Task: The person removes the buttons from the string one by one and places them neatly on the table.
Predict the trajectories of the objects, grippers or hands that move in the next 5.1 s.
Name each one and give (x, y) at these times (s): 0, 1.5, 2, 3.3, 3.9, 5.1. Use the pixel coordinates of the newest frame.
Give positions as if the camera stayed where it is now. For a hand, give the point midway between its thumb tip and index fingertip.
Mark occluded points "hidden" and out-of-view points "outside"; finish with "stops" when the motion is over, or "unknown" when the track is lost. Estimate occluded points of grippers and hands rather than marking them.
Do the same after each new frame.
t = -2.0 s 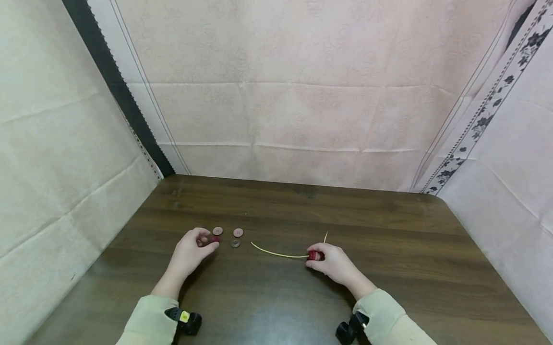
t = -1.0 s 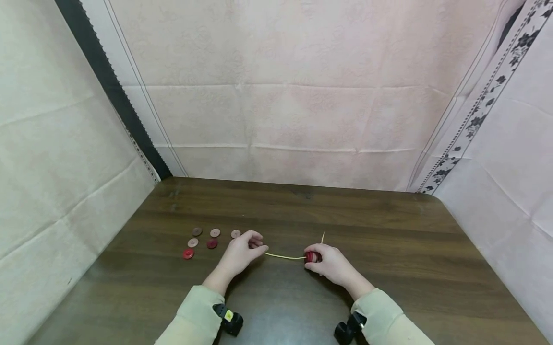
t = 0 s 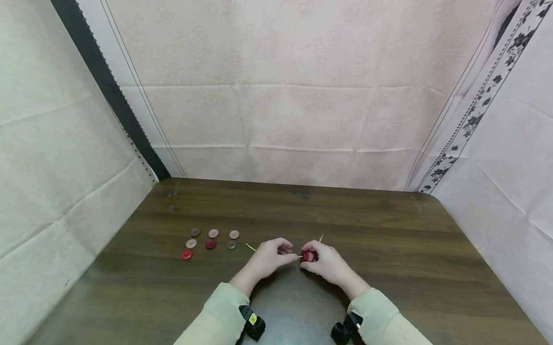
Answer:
dark maroon button: (304, 256) (291, 249) (276, 244) (253, 241) (249, 240) (229, 241)
left hand: (293, 252) (292, 251) (277, 247) (253, 244) (249, 242) (231, 243)

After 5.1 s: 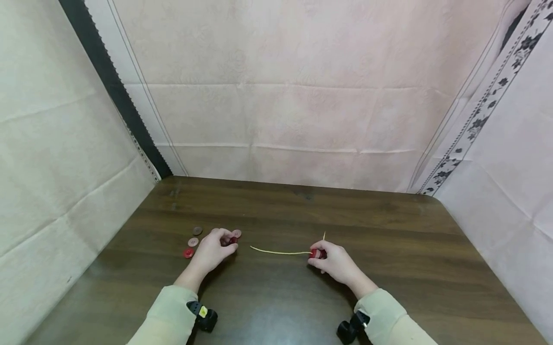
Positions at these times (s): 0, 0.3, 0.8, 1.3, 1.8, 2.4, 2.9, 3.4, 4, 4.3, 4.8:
dark maroon button: (232, 241) (228, 243) (219, 247) (211, 250) (209, 252) (208, 253) hidden hidden (210, 254) stops
left hand: (234, 242) (230, 245) (220, 250) (212, 252) (209, 254) (211, 253) (222, 246) (240, 244) (260, 245) (269, 246) (277, 247)

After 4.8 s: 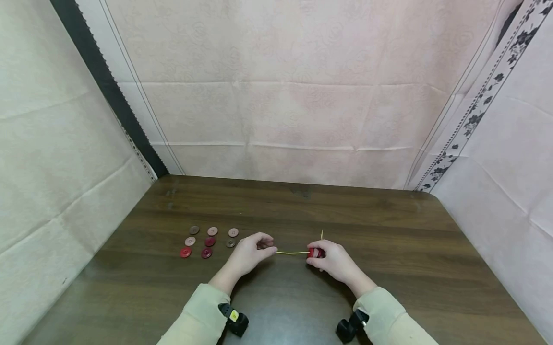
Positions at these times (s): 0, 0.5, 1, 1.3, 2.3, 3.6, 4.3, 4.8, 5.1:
yellow string threaded with buttons: (297, 253) (298, 253) (298, 253) (300, 253) (308, 254) (301, 254) (298, 251) stops
red button: (311, 252) (310, 253) (308, 253) (307, 253) (304, 253) (292, 249) (285, 245) (277, 239) (272, 238)
left hand: (273, 245) (283, 248) (291, 251) (294, 252) (301, 255) (293, 251) (285, 247) (276, 242) (271, 241)

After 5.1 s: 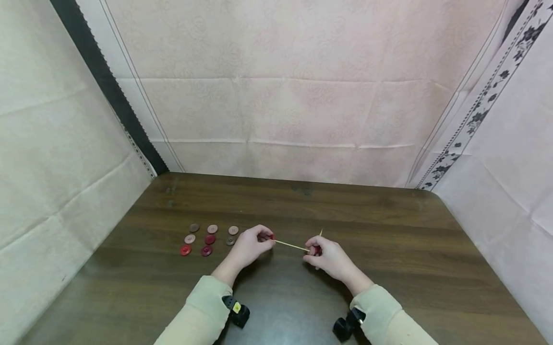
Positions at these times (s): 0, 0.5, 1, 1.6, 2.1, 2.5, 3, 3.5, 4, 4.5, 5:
red button: (272, 237) (263, 236) (256, 235) (248, 236) (241, 236) (236, 237) (229, 240) (225, 247) (223, 250) (224, 249) hidden
left hand: (271, 240) (263, 238) (255, 237) (248, 237) (241, 238) (236, 238) (229, 241) (226, 249) (225, 252) (228, 251) (238, 246)

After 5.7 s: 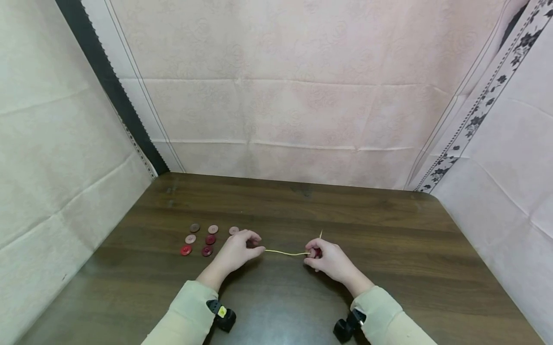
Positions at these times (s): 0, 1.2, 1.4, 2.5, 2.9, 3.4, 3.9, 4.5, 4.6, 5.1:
yellow string threaded with buttons: (295, 254) (297, 253) (300, 252) (304, 251) (304, 250) (304, 249) stops
pale pink button: (312, 253) (309, 252) (308, 251) (303, 251) (302, 250) (301, 249) stops
left hand: (261, 245) (290, 254) (295, 255) (300, 254) (299, 252) (299, 250) (297, 248) stops
right hand: (303, 256) (301, 254) (299, 253) (294, 253) (300, 251) (302, 251) (302, 238) (301, 237) (301, 240) (300, 243)

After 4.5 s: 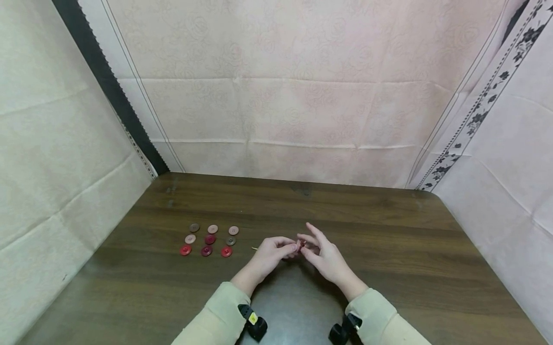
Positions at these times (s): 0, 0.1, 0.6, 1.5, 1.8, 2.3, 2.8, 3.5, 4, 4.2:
pale pink button: (298, 245) (298, 245) (299, 245) (298, 243) (298, 243) (299, 244) (294, 244) (285, 241) (277, 239) (274, 238)
left hand: (296, 245) (296, 245) (298, 245) (296, 242) (297, 243) (297, 245) (293, 244) (284, 242) (277, 239) (273, 238)

